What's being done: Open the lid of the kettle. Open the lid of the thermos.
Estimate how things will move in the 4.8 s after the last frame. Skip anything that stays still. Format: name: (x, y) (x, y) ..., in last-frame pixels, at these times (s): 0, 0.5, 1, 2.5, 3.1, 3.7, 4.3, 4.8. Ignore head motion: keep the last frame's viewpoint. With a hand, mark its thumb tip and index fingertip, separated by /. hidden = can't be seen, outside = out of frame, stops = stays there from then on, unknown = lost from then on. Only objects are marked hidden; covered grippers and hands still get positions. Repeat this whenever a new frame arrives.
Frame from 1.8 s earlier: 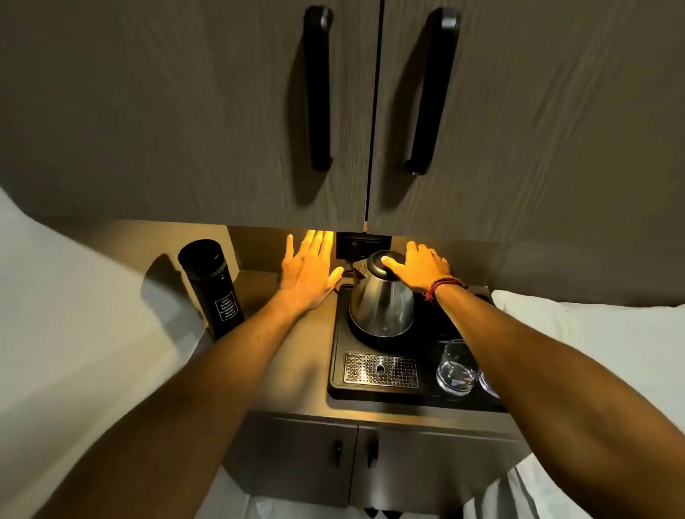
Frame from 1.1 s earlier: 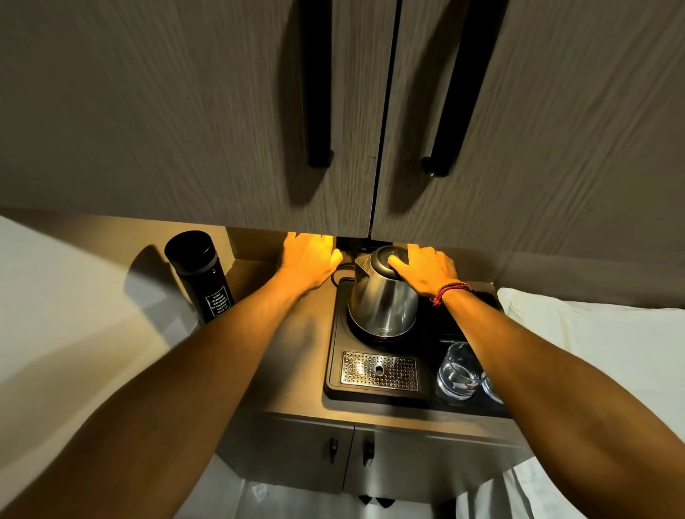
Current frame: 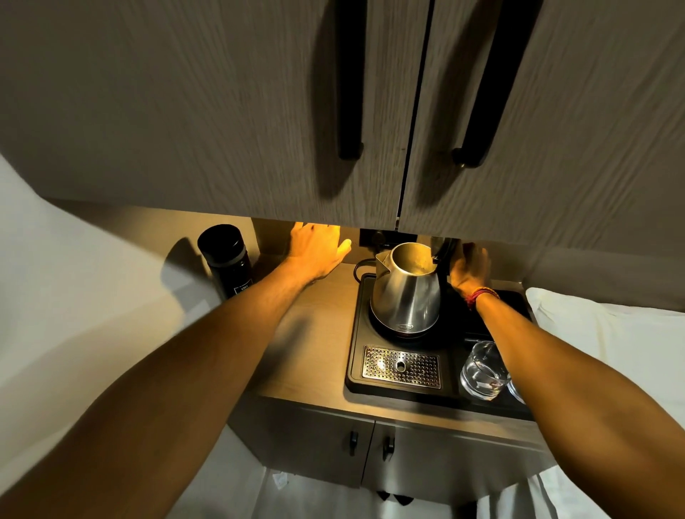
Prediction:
stainless steel electric kettle: (406, 292) (389, 271) (322, 272) (306, 301) stops
left hand: (347, 238)/(329, 242) (315, 215)/(303, 225) (259, 213)/(246, 218) (240, 256)/(229, 228) (240, 264)/(217, 211) (236, 261)/(232, 223) (251, 357)/(258, 317) (281, 347)/(268, 319)
right hand: (453, 240)/(453, 257) (444, 265)/(443, 278) (365, 233)/(372, 242) (333, 258)/(340, 235) (330, 258)/(344, 237) (330, 259)/(345, 238) (334, 267)/(340, 242) (337, 274)/(336, 243)

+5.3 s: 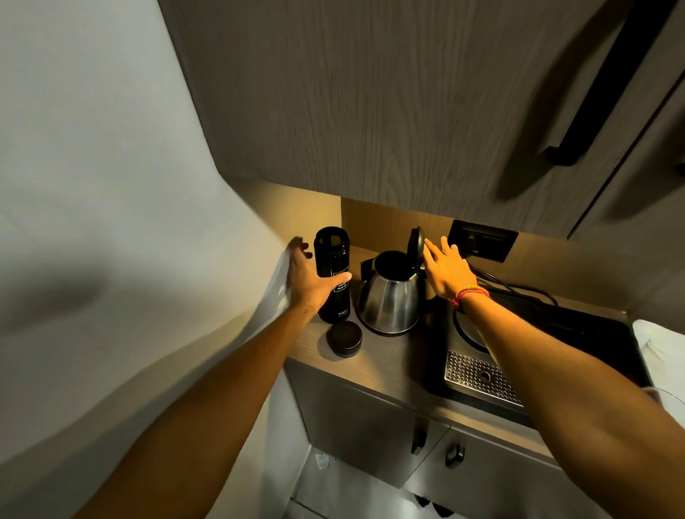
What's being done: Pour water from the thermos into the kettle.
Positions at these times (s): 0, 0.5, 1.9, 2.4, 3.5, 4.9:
black thermos with white label: (334, 276) (335, 274) (366, 264) (375, 261) (384, 262) (343, 269)
left hand: (351, 274)/(311, 248) (353, 269)/(326, 250) (371, 285)/(354, 250) (371, 282)/(357, 249) (366, 284)/(353, 253) (353, 265)/(328, 252)

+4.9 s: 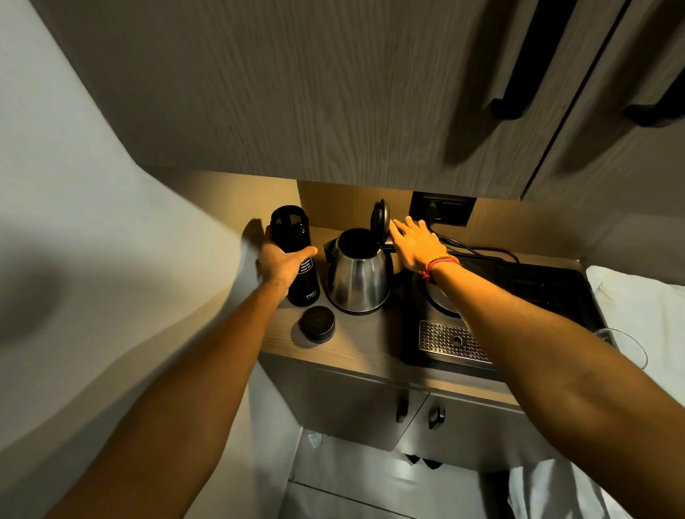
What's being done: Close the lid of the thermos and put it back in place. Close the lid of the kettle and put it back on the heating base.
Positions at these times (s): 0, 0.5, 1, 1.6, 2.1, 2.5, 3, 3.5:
round black thermos lid: (317, 323) (317, 323) (324, 321) (315, 209) (293, 206) (294, 206) (295, 208) (286, 211)
left hand: (314, 249)/(287, 239) (316, 263)/(287, 250) (341, 328)/(310, 303) (328, 228)/(303, 190) (304, 222)/(287, 189) (301, 227)/(298, 195) (299, 227)/(309, 194) (348, 271)/(342, 225)
right hand: (398, 254)/(390, 220) (398, 254)/(390, 222) (399, 255)/(390, 221) (379, 251)/(371, 220) (377, 249)/(372, 221) (365, 231)/(379, 229) (355, 235)/(377, 235) (364, 235)/(377, 223)

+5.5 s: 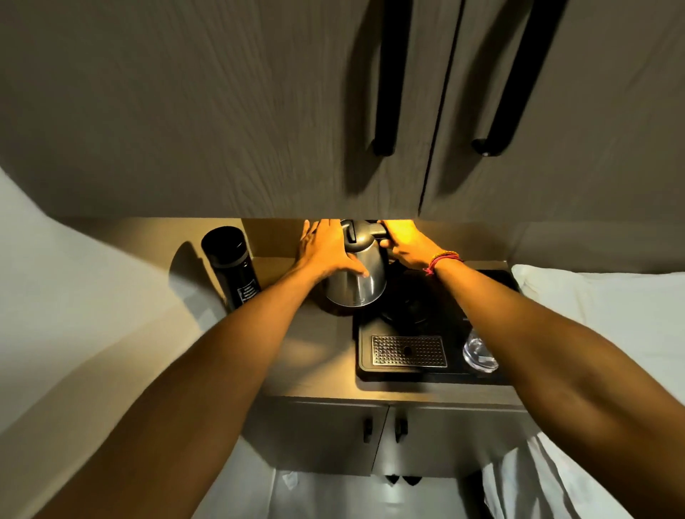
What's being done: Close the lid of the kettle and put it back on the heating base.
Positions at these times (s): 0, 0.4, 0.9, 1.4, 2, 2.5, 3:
stainless steel electric kettle: (356, 270) (405, 279) (414, 281) stops
left hand: (373, 273)/(345, 225) (425, 279)/(394, 240) (433, 281)/(400, 244) (425, 283)/(404, 241) (415, 282)/(397, 226) stops
right hand: (419, 247)/(416, 249) (441, 254)/(436, 245) (448, 255)/(441, 246) (444, 256)/(442, 246) (456, 260)/(457, 233) (462, 258)/(464, 240) (462, 263)/(466, 253)

